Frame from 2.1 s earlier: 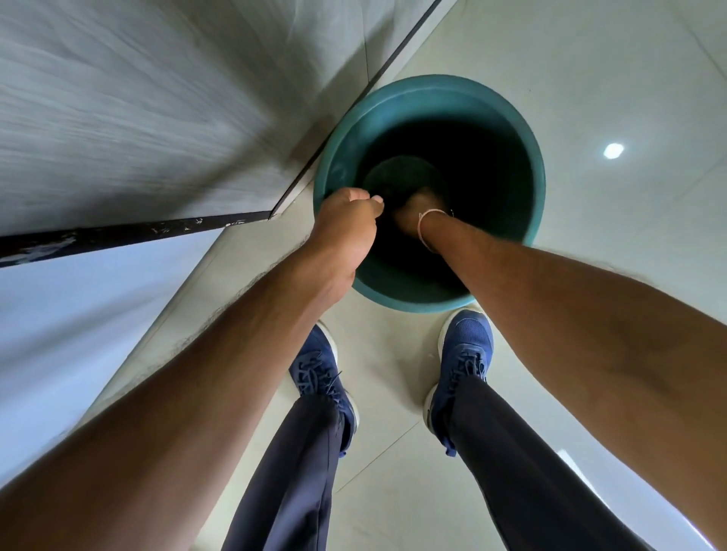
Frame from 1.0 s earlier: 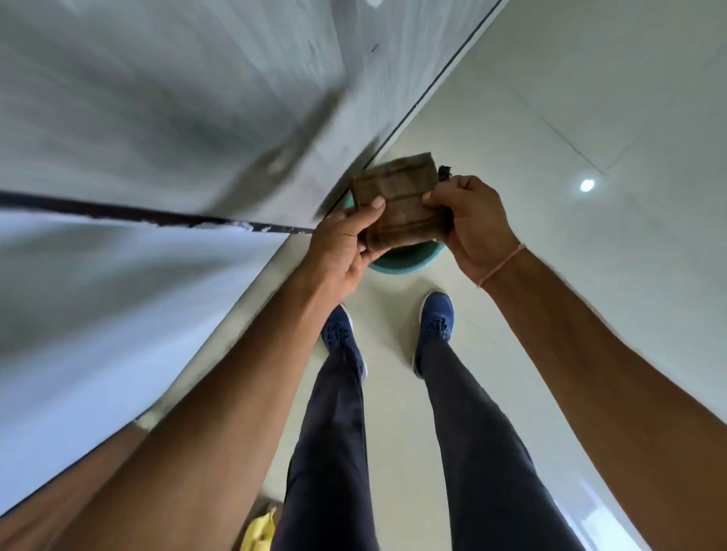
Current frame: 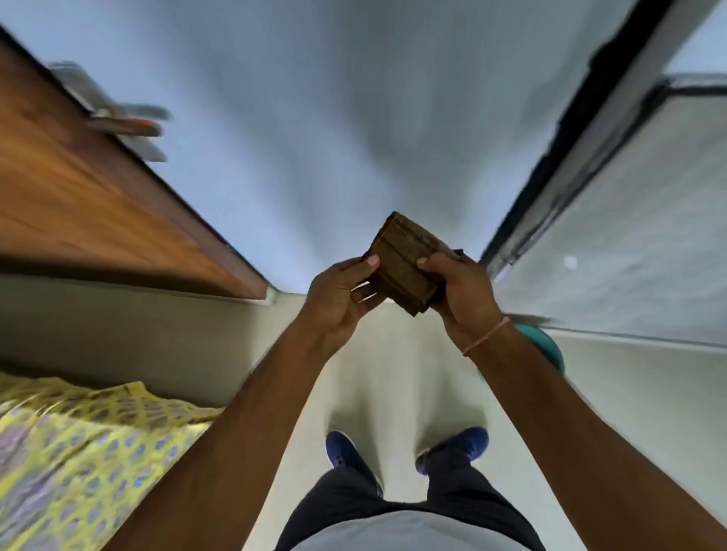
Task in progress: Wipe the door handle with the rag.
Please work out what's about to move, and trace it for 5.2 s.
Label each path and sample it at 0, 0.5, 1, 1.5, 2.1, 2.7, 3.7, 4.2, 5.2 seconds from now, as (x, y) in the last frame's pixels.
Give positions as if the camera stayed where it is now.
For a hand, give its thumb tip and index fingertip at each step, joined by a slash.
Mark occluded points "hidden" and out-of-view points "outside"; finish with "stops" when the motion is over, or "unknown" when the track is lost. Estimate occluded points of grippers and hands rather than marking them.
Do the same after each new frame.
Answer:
brown folded rag: (409, 262) (184, 215) (158, 170) (103, 112) (120, 122) (108, 123) (120, 121) (105, 119) (114, 121)
left hand: (376, 263)/(378, 262) (139, 207)/(132, 203) (135, 156)/(131, 155) (68, 124)/(60, 109) (32, 100)/outside (58, 125)/outside (50, 121)/outside (50, 121)/outside (39, 124)/outside
right hand: (419, 266)/(414, 254) (185, 212)/(203, 208) (137, 165)/(150, 154) (116, 123)/(92, 86) (124, 142)/(102, 98) (97, 136)/(95, 100) (112, 130)/(104, 106) (107, 130)/(89, 102) (103, 131)/(99, 105)

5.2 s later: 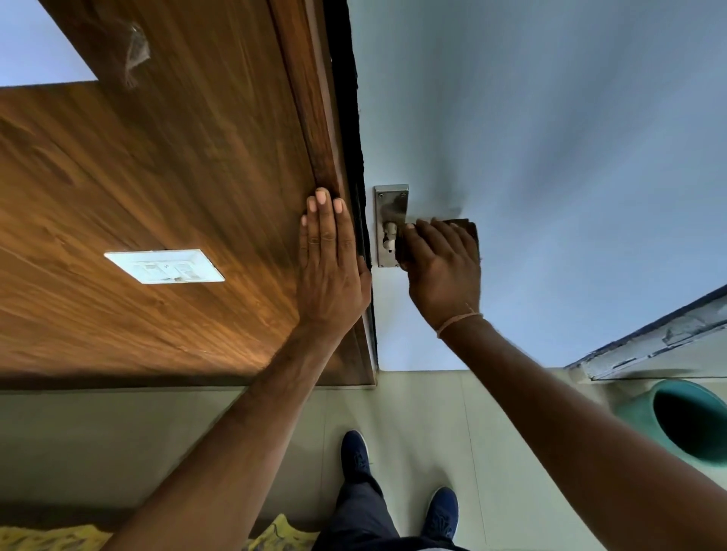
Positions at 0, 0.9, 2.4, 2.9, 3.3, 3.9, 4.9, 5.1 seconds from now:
brown folded rag: (436, 241) (455, 243) (456, 241) (446, 233) (448, 231) (471, 230) (440, 229) (448, 228)
left hand: (352, 251)/(328, 202) (361, 232)/(304, 187) (348, 225)/(300, 190) stops
right hand: (419, 251)/(415, 225) (422, 254)/(428, 228) (439, 253)/(418, 236) (427, 252)/(405, 239) (424, 254)/(411, 253) (449, 247)/(437, 252) (422, 246)/(407, 256) (429, 247)/(416, 258)

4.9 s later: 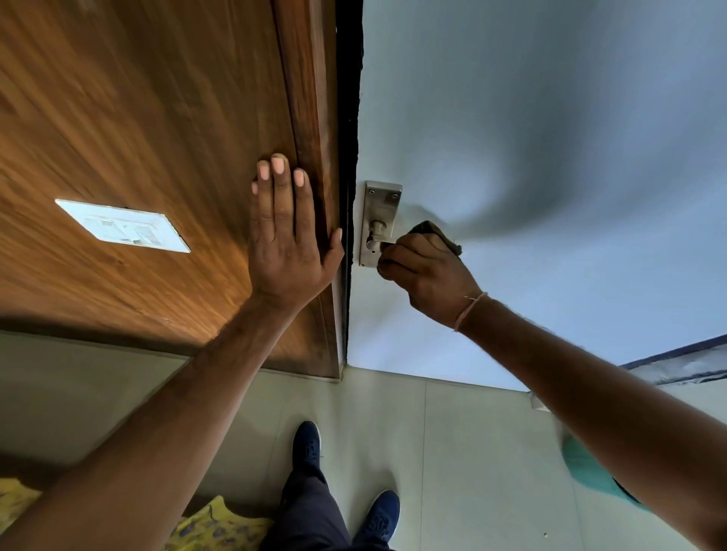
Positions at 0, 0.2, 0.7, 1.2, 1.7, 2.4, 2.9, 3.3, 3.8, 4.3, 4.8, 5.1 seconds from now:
brown folded rag: (427, 240) (436, 241) (439, 242) (424, 253) (391, 276) (404, 282) (436, 283) (447, 253) (421, 244) (414, 248) (425, 250) (406, 247)
right hand: (405, 255)/(388, 262) (412, 257)/(397, 265) (417, 256)/(403, 268) (418, 254)/(403, 254) (417, 267)/(411, 259) (435, 280)/(426, 265) (466, 280)/(453, 259) (439, 249)/(426, 236) (381, 244)/(382, 235) (388, 248)/(419, 246) (407, 267)/(429, 243) (381, 258)/(403, 245)

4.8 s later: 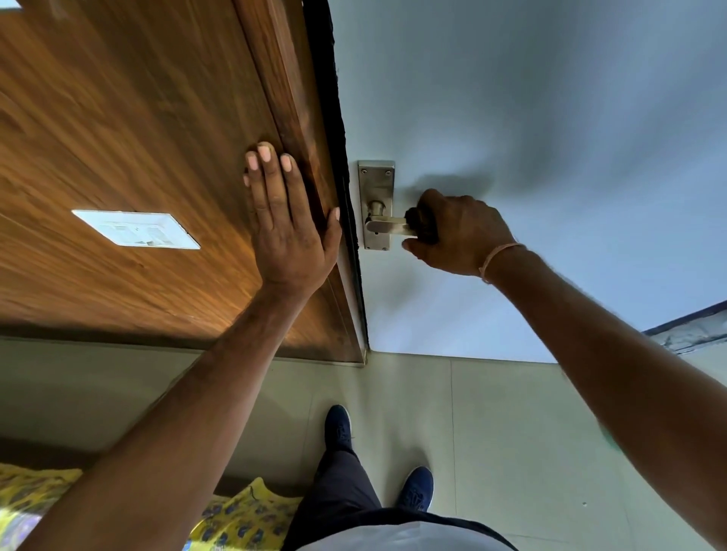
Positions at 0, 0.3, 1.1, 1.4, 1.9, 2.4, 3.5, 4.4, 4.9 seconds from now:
brown folded rag: (425, 223) (405, 221) (403, 219) (401, 218) (391, 223) (402, 217) (392, 228) (453, 239) (386, 260)
right hand: (408, 242)/(428, 215) (381, 235)/(402, 220) (374, 244)/(406, 224) (385, 234)/(404, 219) (382, 237)/(368, 208) (385, 265)/(371, 259) (370, 279)/(372, 277) (452, 247)/(450, 221) (393, 250)/(389, 239)

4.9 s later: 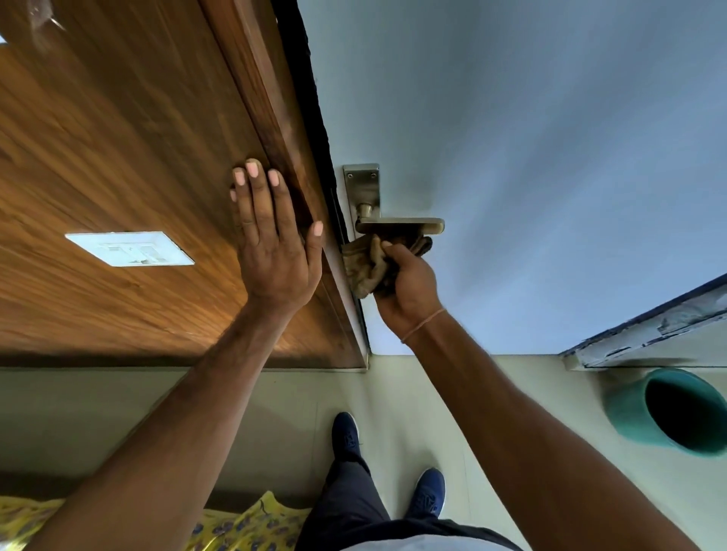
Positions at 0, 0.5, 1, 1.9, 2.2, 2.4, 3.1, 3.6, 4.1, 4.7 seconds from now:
brown folded rag: (378, 261) (380, 270) (396, 208) (392, 214) (370, 215) (365, 215) (429, 235) (363, 245) (379, 220) (361, 225)
right hand: (384, 252)/(379, 241) (387, 262)/(372, 246) (397, 209)/(429, 183) (390, 238)/(394, 215) (379, 246)/(369, 211) (366, 243)/(360, 209) (428, 236)/(440, 221) (362, 244)/(353, 226) (383, 249)/(385, 212) (368, 244)/(360, 217)

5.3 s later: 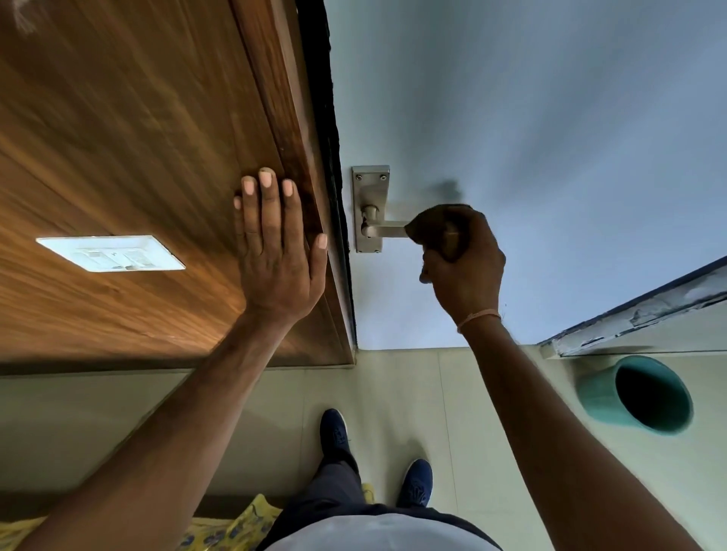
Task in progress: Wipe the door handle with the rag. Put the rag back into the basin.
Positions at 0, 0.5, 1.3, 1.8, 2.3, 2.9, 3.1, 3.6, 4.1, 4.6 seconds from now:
brown folded rag: (438, 229) (400, 251) (364, 257) (379, 233) (455, 234) (469, 248) (494, 252) outside outside outside
left hand: (314, 232)/(275, 182) (313, 231)/(274, 182) (318, 238)/(277, 183) (307, 233)/(273, 184) (318, 236)/(273, 187) (458, 215)/(451, 242) (494, 233)/(483, 248) outside outside outside
right hand: (436, 255)/(441, 218) (400, 244)/(396, 235) (373, 256)/(345, 241) (398, 259)/(387, 213) (466, 265)/(465, 216) (477, 284)/(482, 228) (487, 276)/(524, 220) outside outside outside

